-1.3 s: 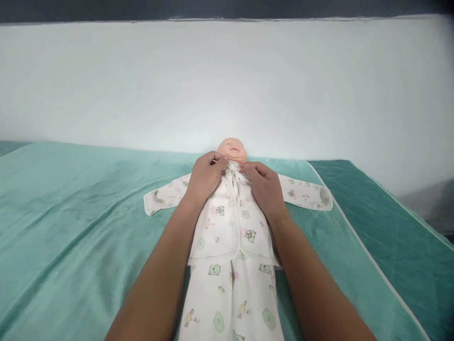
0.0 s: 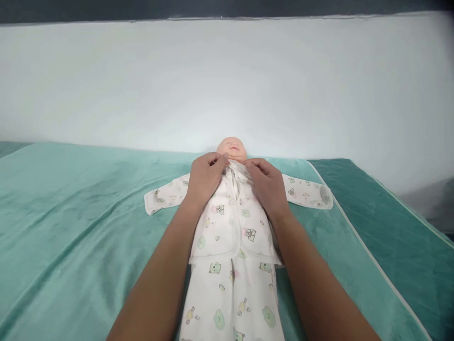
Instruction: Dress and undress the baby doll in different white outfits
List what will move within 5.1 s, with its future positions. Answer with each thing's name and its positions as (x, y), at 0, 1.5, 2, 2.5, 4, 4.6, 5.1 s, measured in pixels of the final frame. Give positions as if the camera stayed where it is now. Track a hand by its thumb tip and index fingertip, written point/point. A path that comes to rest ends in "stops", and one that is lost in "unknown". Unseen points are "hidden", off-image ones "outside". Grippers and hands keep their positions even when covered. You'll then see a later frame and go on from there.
left hand: (229, 156)/(229, 169) (238, 176)/(232, 179) (237, 177)/(230, 180) (234, 181)/(230, 175) (239, 204)/(231, 205) (235, 206)/(233, 203) (228, 211)/(230, 203)
right hand: (249, 164)/(244, 167) (236, 181)/(237, 176) (229, 187)/(234, 181) (231, 195)/(235, 179) (231, 199)/(241, 213) (230, 196)/(243, 207) (230, 195)/(243, 206)

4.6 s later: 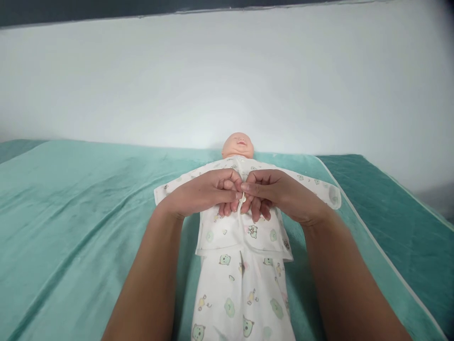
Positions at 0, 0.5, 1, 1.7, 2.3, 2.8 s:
white printed baby shirt: (241, 207) (241, 209) (241, 209) (243, 195) (244, 191) (240, 191)
left hand: (245, 199)/(242, 197) (237, 204)/(239, 197) (239, 209)/(238, 218) (171, 210)/(173, 188) (154, 203)/(158, 182) (154, 206)/(158, 184)
right hand: (240, 189)/(252, 200) (240, 188)/(252, 200) (245, 191)/(254, 203) (300, 193)/(300, 181) unknown

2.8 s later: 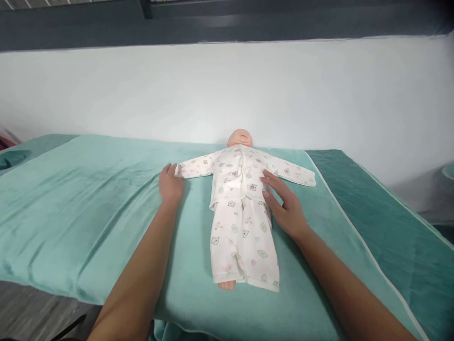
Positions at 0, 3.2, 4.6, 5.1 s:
white printed baby shirt: (240, 173) (260, 183) (242, 166) (242, 167)
left hand: (175, 180)/(177, 165) (256, 245)/(261, 226) (234, 146)/(243, 143) (235, 149)/(248, 144)
right hand: (265, 195)/(259, 180) (366, 224)/(368, 201) (246, 151)/(241, 144) (246, 151)/(242, 140)

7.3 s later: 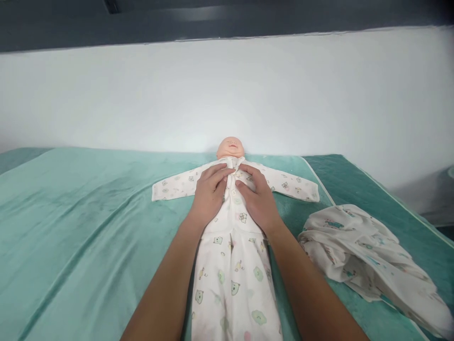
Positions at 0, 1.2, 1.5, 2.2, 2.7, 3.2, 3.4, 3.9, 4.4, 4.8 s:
left hand: (223, 178)/(235, 172) (225, 180)/(235, 176) (225, 179)/(233, 174) (231, 191)/(234, 194) (230, 192)/(233, 193) (229, 188)/(230, 192) (228, 187)/(228, 193) (228, 186)/(227, 192) (227, 185)/(227, 190) (229, 185)/(234, 187)
right hand: (239, 183)/(237, 168) (236, 176)/(237, 175) (239, 175)/(238, 175) (238, 176)/(234, 178) (235, 188)/(228, 184) (234, 195)/(225, 181) (235, 196)/(224, 181) (235, 194)/(226, 182) (232, 191)/(229, 183) (241, 178)/(239, 176)

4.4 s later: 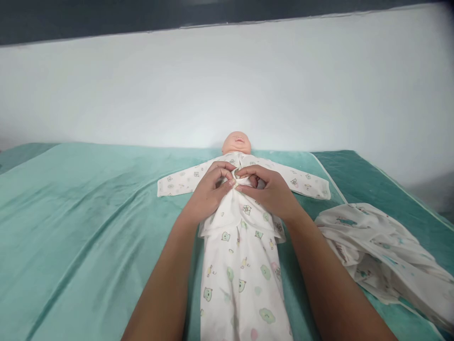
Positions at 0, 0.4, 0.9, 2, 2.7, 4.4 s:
white printed baby shirt: (238, 199) (231, 197) (211, 207) (188, 203) (181, 191) (181, 190)
left hand: (235, 180)/(235, 186) (237, 180)/(242, 183) (235, 181)/(229, 184) (199, 169)/(202, 164) (189, 171)/(192, 168) (183, 178)/(190, 170)
right hand: (240, 187)/(237, 178) (249, 173)/(248, 171) (265, 166)/(268, 159) (270, 162)/(264, 157) (200, 174)/(202, 173) (265, 174)/(260, 162)

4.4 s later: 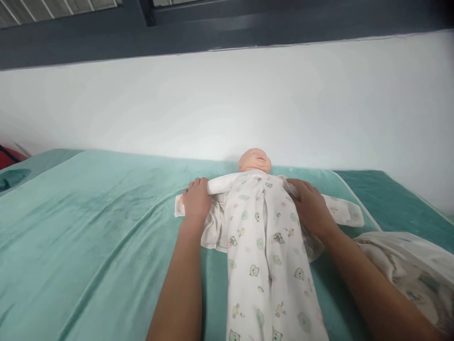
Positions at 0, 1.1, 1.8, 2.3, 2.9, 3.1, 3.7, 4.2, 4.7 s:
baby doll: (257, 208) (246, 200) (239, 192) (235, 191) (249, 206) stops
white printed baby shirt: (216, 222) (312, 225) (312, 220) (308, 215) (319, 236) stops
white printed baby pants: (268, 265) (268, 265) (268, 265) (268, 265) (262, 270) (258, 268) (266, 291) (262, 288) (265, 297)
left hand: (202, 194)/(208, 186) (298, 197)/(297, 195) (294, 191)/(294, 187) (280, 178)/(285, 175) (269, 176)/(264, 171) (242, 186)/(235, 178) (247, 194)/(243, 197) (228, 209)/(226, 208) (226, 237)/(222, 244)
right hand: (291, 195)/(284, 181) (312, 189)/(303, 183) (318, 188)/(310, 183) (323, 188)/(321, 178) (289, 191)/(282, 178) (275, 191)/(264, 181) (260, 198)/(266, 205) (285, 242)/(289, 242) (288, 246)/(296, 258)

